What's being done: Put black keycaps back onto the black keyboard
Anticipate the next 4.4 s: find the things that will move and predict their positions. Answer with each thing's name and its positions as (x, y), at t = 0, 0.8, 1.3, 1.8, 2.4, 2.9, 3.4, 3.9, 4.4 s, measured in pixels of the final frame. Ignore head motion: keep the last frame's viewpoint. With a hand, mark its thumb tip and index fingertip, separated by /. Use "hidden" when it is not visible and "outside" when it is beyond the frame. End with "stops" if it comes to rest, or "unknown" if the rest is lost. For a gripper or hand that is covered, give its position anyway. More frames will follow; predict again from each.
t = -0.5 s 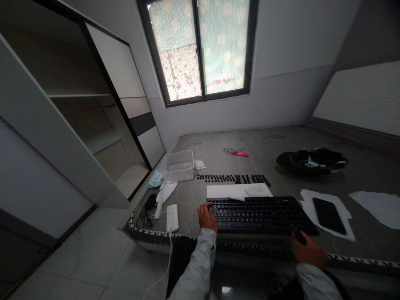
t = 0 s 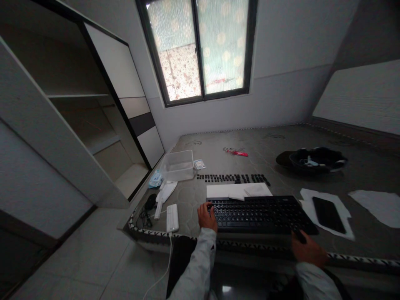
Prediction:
small black handheld tool: (299, 237) (299, 237) (299, 237) (300, 237) (300, 237) (300, 237) (300, 237) (299, 237) (289, 236)
right hand: (293, 230)/(297, 233) (293, 230)/(296, 233) (292, 230)/(298, 232) (293, 230)/(295, 234) (293, 230)/(297, 234) (293, 230)/(296, 233) (294, 230)/(296, 232) (294, 230)/(296, 231) (284, 228)/(287, 233)

